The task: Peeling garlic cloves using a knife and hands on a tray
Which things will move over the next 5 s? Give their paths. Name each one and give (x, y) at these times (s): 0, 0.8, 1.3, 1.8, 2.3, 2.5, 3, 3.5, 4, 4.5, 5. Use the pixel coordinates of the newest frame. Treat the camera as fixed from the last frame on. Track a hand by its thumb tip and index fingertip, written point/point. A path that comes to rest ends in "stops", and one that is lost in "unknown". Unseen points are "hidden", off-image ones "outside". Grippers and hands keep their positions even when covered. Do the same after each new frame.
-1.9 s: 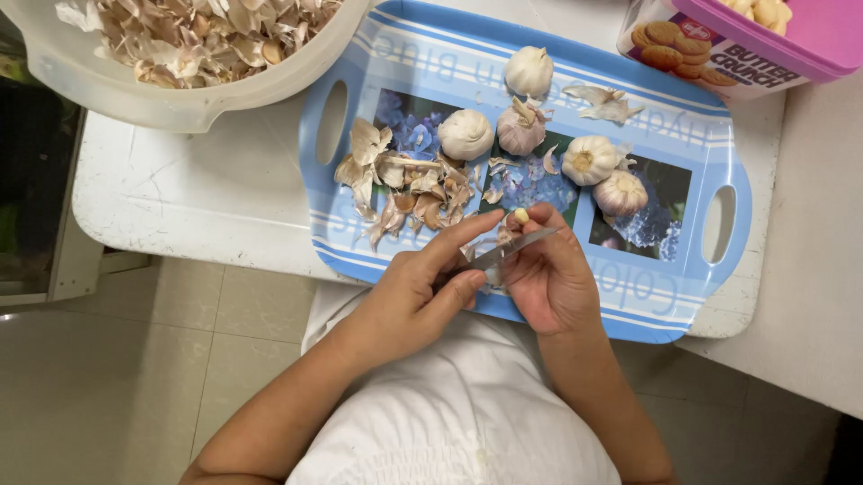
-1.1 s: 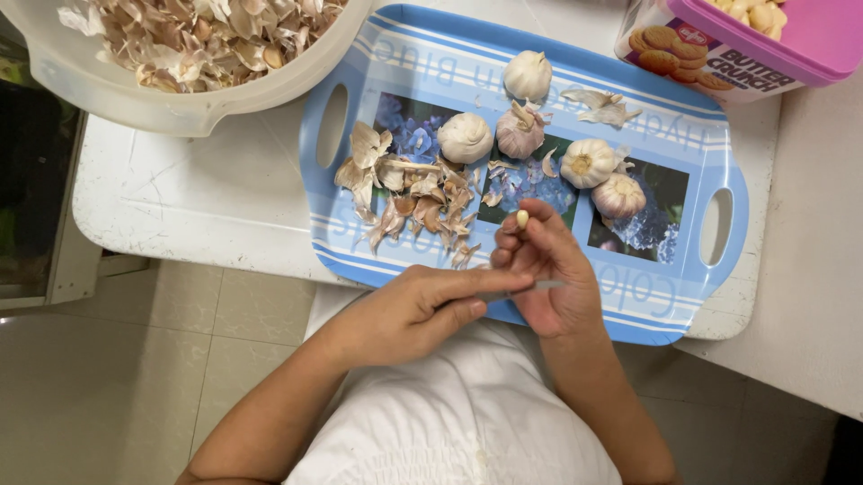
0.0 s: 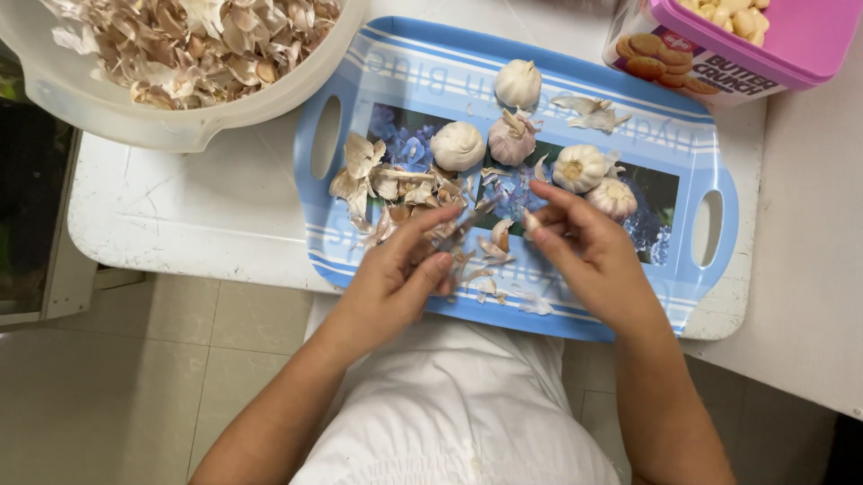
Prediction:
small knife with dark green handle: (452, 240) (502, 259) (501, 257) (454, 196) (495, 258) (497, 258) (478, 253) (431, 208) (444, 235) (476, 256) (484, 264)
garlic clove: (531, 224) (524, 225) (519, 230) (506, 236) (510, 229) (510, 229) (502, 240) (508, 242) (504, 228) (509, 231) (514, 237)
left hand: (447, 260)/(461, 211) (496, 277)/(520, 230) (491, 270)/(515, 241) (442, 224)/(454, 179) (485, 273)/(505, 222) (489, 271)/(508, 228) (467, 265)/(494, 234) (429, 224)/(450, 179) (445, 251)/(458, 190) (468, 273)/(494, 231) (468, 276)/(497, 240)
right hand: (539, 235)/(530, 192) (528, 240)/(517, 202) (521, 246)/(515, 206) (524, 242)/(505, 206) (513, 231)/(508, 206) (513, 234)/(509, 211) (512, 239)/(506, 208) (509, 257)/(509, 217) (520, 238)/(503, 214) (521, 236)/(512, 214) (518, 246)/(513, 218)

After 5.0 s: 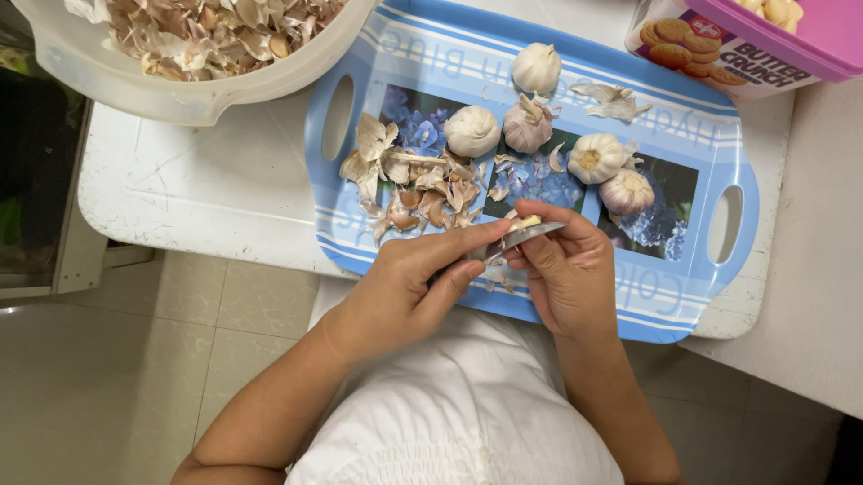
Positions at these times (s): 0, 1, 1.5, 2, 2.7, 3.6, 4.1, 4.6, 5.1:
small knife with dark green handle: (496, 248) (468, 224) (492, 245) (488, 237) (463, 261) (475, 236) (485, 237) (487, 238) (513, 271)
garlic clove: (526, 224) (504, 230) (510, 226) (506, 226) (509, 221) (518, 201) (510, 214) (511, 213) (517, 228)
left hand: (479, 260)/(511, 224) (466, 246)/(479, 194) (482, 263)/(503, 215) (485, 249)/(508, 212) (475, 249)/(494, 218) (463, 256)/(484, 215) (482, 255)/(499, 212) (481, 251)/(501, 211) (490, 281)/(519, 251)
right hand: (529, 234)/(525, 205) (511, 239)/(511, 206) (503, 238)/(514, 208) (501, 240)/(513, 206) (512, 228)/(517, 207) (524, 208)/(527, 187) (498, 229)/(510, 216) (512, 226)/(523, 213) (529, 243)/(532, 229)

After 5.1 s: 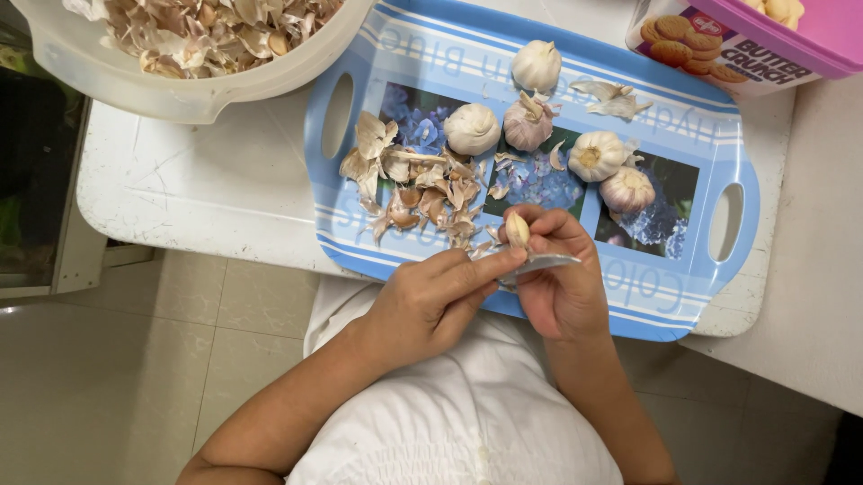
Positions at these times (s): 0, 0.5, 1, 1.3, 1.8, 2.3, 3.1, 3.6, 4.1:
small knife with dark green handle: (512, 272) (451, 215) (503, 250) (460, 203) (491, 250) (482, 241) (488, 242) (488, 231) (470, 221)
left hand: (490, 282)/(519, 252) (442, 240)/(454, 190) (493, 263)/(520, 217) (445, 232)/(462, 178) (485, 260)/(511, 199) (467, 246)/(492, 189) (482, 256)/(505, 201) (481, 248)/(510, 204) (463, 241)/(482, 193)
right hand: (529, 244)/(532, 229) (533, 240)/(529, 204) (523, 237)/(514, 196) (527, 233)/(514, 195) (524, 236)/(513, 205) (518, 236)/(512, 205) (521, 231)/(513, 203) (523, 233)/(509, 210) unknown

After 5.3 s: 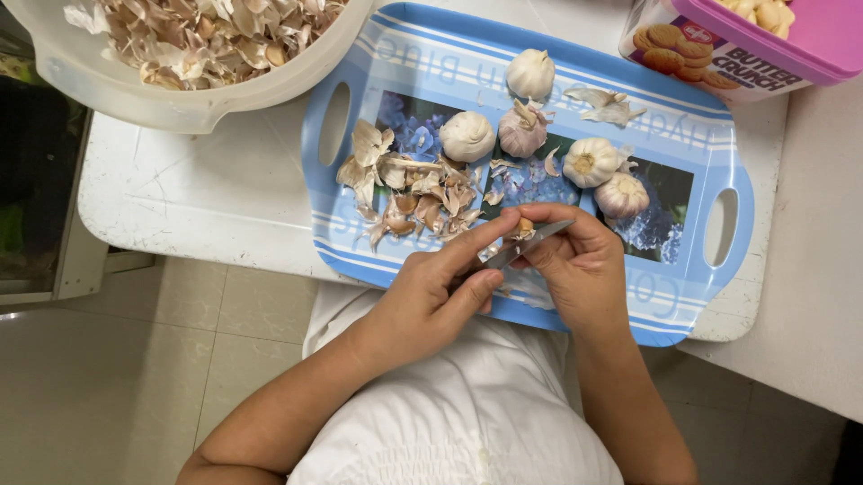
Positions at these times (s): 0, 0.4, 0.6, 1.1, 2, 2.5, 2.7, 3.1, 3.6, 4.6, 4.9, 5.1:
small knife with dark green handle: (507, 253) (504, 250) (513, 252) (513, 249) (474, 234) (464, 210) (494, 251) (499, 248) (497, 245) (473, 223) (469, 218) (496, 256)
garlic clove: (522, 229) (520, 226) (506, 221) (501, 224) (503, 239) (508, 218) (509, 213) (512, 216) (515, 220) (505, 244) (510, 231) (515, 220)
left hand: (496, 273)/(515, 215) (495, 269)/(518, 212) (500, 267)/(526, 215) (501, 263)/(522, 223) (470, 241)/(490, 206) (460, 233)/(474, 187) (488, 266)/(506, 205) (496, 264)/(517, 216) (485, 256)/(508, 223) (463, 239)/(482, 205) (466, 244)/(480, 193) (489, 273)/(498, 206)
right hand: (521, 238)/(525, 210) (528, 231)/(523, 209) (539, 224)/(524, 213) (527, 234)/(517, 210) (515, 247)/(513, 223) (518, 228)/(512, 195) (520, 222)/(513, 191) (519, 228)/(511, 197) (520, 236)/(519, 204) (513, 252)/(510, 220) (521, 236)/(518, 199) (528, 225)/(522, 200)

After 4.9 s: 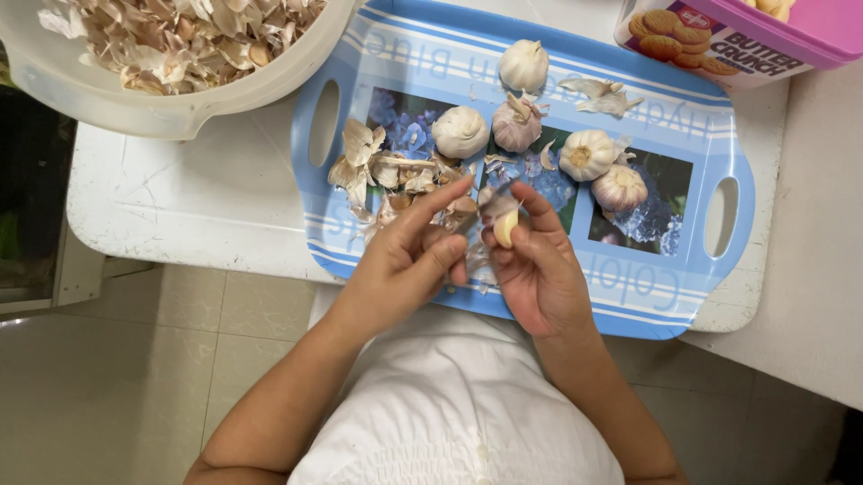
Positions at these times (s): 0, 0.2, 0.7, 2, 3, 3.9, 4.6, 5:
small knife with dark green handle: (462, 216) (491, 254) (485, 244) (483, 227) (462, 240) (460, 215) (500, 254) (499, 253)
left hand: (461, 242)/(474, 189) (484, 271)/(492, 202) (482, 260)/(496, 203) (469, 252)/(486, 214) (460, 241)/(473, 201) (456, 239)/(467, 181) (481, 281)/(506, 229) (480, 279)/(506, 228)
right hand: (517, 232)/(513, 193) (524, 219)/(517, 195) (514, 224)/(508, 205) (511, 230)/(529, 208) (524, 233)/(529, 212) (522, 244)/(503, 185) (519, 249)/(498, 185) (515, 246)/(499, 187)

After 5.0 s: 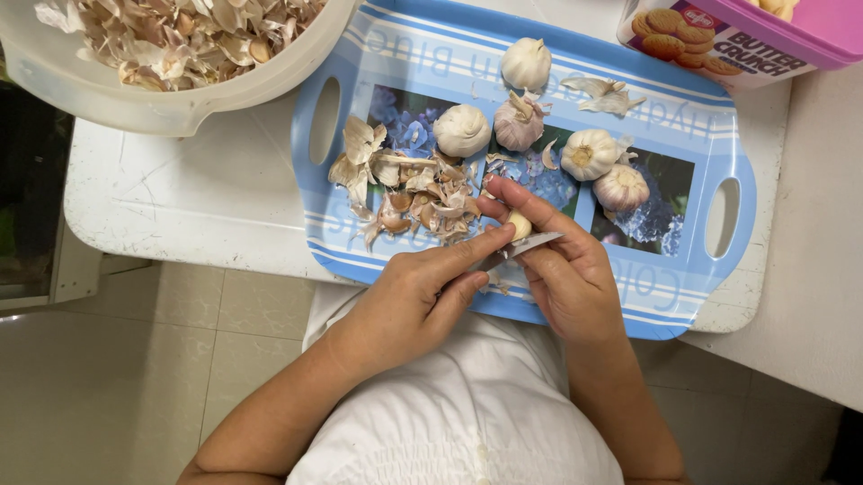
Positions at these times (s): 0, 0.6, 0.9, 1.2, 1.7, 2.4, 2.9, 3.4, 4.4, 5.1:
small knife with dark green handle: (502, 255) (499, 253) (472, 241) (462, 222) (487, 242) (486, 235) (473, 232) (450, 209) (460, 222) (482, 253)
left hand: (483, 280)/(509, 229) (478, 276)/(509, 233) (462, 261)/(491, 218) (455, 248)/(477, 201) (480, 263)/(501, 207) (474, 257)/(498, 210) (457, 252)/(482, 211) (439, 237)/(457, 187) (451, 246)/(472, 195) (474, 270)/(501, 218)
right hand: (517, 248)/(502, 188) (520, 246)/(523, 183) (529, 243)/(520, 203) (535, 232)/(520, 197) (529, 230)/(512, 203) (520, 229)/(516, 212) (535, 225)/(513, 206) (538, 217)/(516, 198) (528, 233)/(521, 210) (516, 245)/(547, 197)

